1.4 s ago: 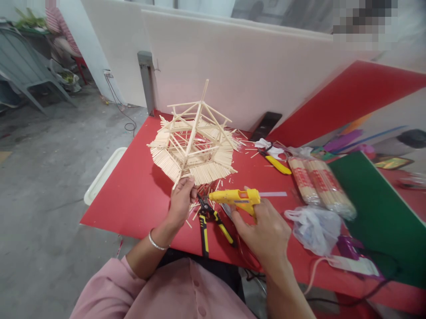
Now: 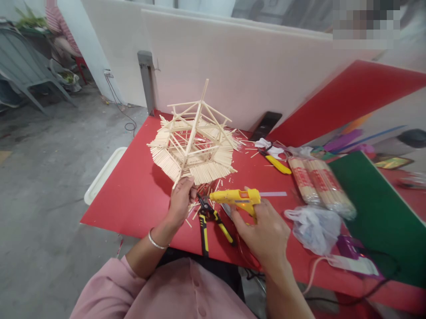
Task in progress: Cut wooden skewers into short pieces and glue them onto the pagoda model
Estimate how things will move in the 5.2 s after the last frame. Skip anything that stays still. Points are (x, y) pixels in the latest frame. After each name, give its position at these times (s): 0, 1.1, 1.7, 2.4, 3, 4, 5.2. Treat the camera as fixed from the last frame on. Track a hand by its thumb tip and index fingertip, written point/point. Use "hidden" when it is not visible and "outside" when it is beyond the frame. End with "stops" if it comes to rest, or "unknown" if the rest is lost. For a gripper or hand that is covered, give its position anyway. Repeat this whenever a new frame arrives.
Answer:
yellow hot glue gun: (238, 198) (272, 202) stops
short wooden skewer piece: hidden hidden hidden (226, 169) (222, 206) (189, 189) (194, 187)
left hand: (194, 176)/(195, 189) (196, 202)/(194, 205) (195, 205)/(194, 211) (205, 207)/(201, 213) (225, 216)/(217, 218) (194, 194)/(187, 195) (199, 189)/(190, 190)
right hand: (234, 205)/(246, 207) (277, 211)/(277, 208) (226, 190)/(223, 190) (223, 173)/(225, 176) (230, 217)/(224, 221) (256, 230)/(254, 224) (250, 230)/(249, 226)

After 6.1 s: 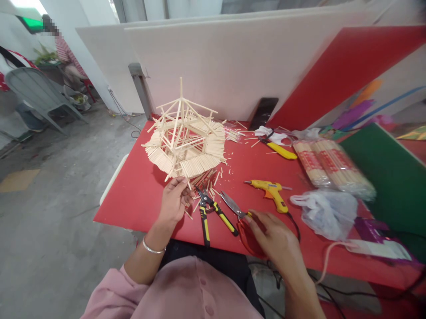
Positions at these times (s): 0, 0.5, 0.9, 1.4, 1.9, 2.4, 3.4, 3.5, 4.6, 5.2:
black and yellow wire stripper pliers: (210, 210) (210, 210) (210, 210) (210, 210) (210, 210) (207, 207) (218, 232) (219, 230) (219, 239) (222, 230)
short wooden skewer piece: (188, 180) (188, 180) (189, 180) (189, 181) (188, 181) (195, 197) (202, 202) (202, 205) (208, 216) (199, 206)
left hand: (190, 178)/(185, 181) (191, 179)/(185, 181) (191, 180)/(185, 180) (190, 180)/(185, 181) (190, 180)/(185, 181) (197, 204)/(194, 206) (203, 209)/(201, 210) (208, 214)/(205, 213) (205, 219)/(206, 227) (203, 207)/(203, 209)
right hand: (250, 218)/(249, 212) (244, 219)/(243, 210) (244, 220)/(242, 211) (244, 220)/(243, 211) (244, 219)/(244, 210) (199, 229)/(212, 202) (227, 259)/(220, 218) (229, 257)/(222, 216) (226, 264)/(216, 225) (226, 253)/(224, 220)

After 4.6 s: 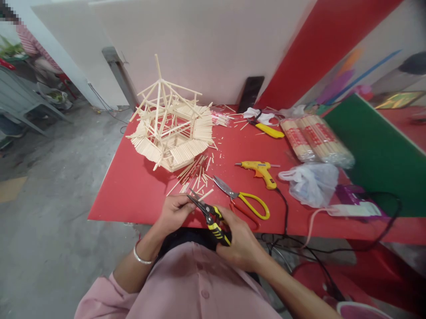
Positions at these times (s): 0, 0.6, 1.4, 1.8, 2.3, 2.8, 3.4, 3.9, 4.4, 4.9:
black and yellow wire stripper pliers: (213, 220) (216, 211) (206, 195) stops
scissors with red and yellow handles: (238, 197) (238, 197) (238, 197) (238, 197) (238, 197) (238, 197) (235, 197) (229, 213) (220, 218) (220, 217)
short wooden skewer piece: (200, 199) (191, 192) hidden hidden hidden hidden hidden hidden hidden hidden
short wooden skewer piece: hidden hidden (241, 123) (234, 125) (221, 170) (203, 185) (200, 189) (205, 193) (195, 195) (197, 198)
left hand: (197, 203)/(199, 210) (195, 192)/(196, 195) (207, 164)/(209, 164) (208, 165)/(210, 163) (211, 167)/(218, 176) (200, 182)/(199, 182) (204, 191)/(202, 186) (206, 194)/(203, 193) (203, 198)/(199, 198) (205, 198)/(200, 198)
right hand: (221, 242)/(209, 208) (220, 231)/(217, 203) (241, 125)/(243, 121) (233, 126)/(235, 121) (231, 172)/(223, 172) (226, 194)/(225, 180) (246, 211)/(240, 191) (222, 220)/(227, 198) (210, 226)/(215, 201) (211, 226)/(213, 201)

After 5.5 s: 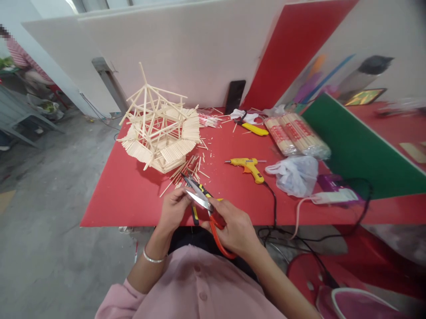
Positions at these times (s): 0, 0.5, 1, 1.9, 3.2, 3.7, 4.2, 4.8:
yellow hot glue gun: (248, 165) (248, 165) (248, 165) (248, 165) (248, 165) (247, 165) (236, 149) (181, 139)
scissors with red and yellow handles: (212, 211) (208, 213) (206, 213) (207, 212) (231, 193) (231, 193) (231, 193) hidden
short wooden skewer piece: (186, 193) (181, 197) (179, 197) (180, 194) (202, 189) (172, 176) (160, 165) (159, 161)
left hand: (197, 193)/(195, 196) (190, 197)/(189, 200) (186, 196)/(188, 200) (184, 192)/(186, 203) (207, 188)/(204, 194) (176, 177)/(174, 177) (163, 166)/(163, 171) (162, 163)/(163, 168)
right hand: (203, 221)/(206, 196) (199, 223)/(202, 201) (197, 223)/(201, 204) (199, 221)/(201, 203) (211, 196)/(204, 192) (255, 177)/(258, 170) (232, 165)/(234, 164) (185, 148)/(188, 134)

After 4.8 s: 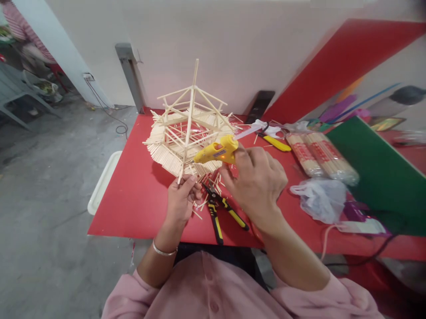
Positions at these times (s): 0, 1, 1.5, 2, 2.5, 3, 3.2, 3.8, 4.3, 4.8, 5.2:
yellow hot glue gun: (220, 151) (217, 151) (219, 152) (219, 158) (221, 159) (220, 158) (224, 157) (227, 156) (222, 154) (218, 154) (218, 154)
right hand: (228, 163)/(233, 148) (229, 162)/(227, 142) (230, 163)/(230, 146) (230, 166)/(231, 151) (230, 165)/(232, 153) (231, 166)/(231, 151) (232, 167)/(234, 153) (232, 169)/(238, 155) (227, 166)/(233, 152) (224, 166)/(230, 152) (225, 166)/(229, 151)

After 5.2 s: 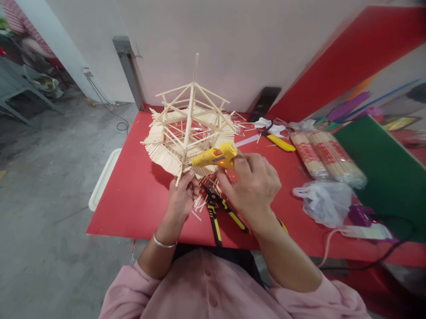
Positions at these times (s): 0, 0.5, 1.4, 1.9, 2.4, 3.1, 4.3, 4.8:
yellow hot glue gun: (218, 155) (254, 161) (261, 173) stops
pair of long wooden sticks in a printed sleeve: hidden hidden (235, 124) (235, 124) (234, 127) (330, 154) (374, 285) (264, 269)
left hand: (195, 171)/(193, 176) (192, 177)/(191, 183) (223, 191)/(216, 193) (229, 177)/(227, 185) (231, 177)/(229, 186) (266, 179)/(262, 182) (274, 256)/(262, 271) (209, 268)/(209, 256)
right hand: (225, 168)/(230, 152) (247, 173)/(262, 161) (263, 170)/(265, 163) (239, 138)/(242, 135) (239, 131)/(240, 129) (347, 167)/(330, 162) (360, 236)/(319, 231) (252, 228)/(237, 232)

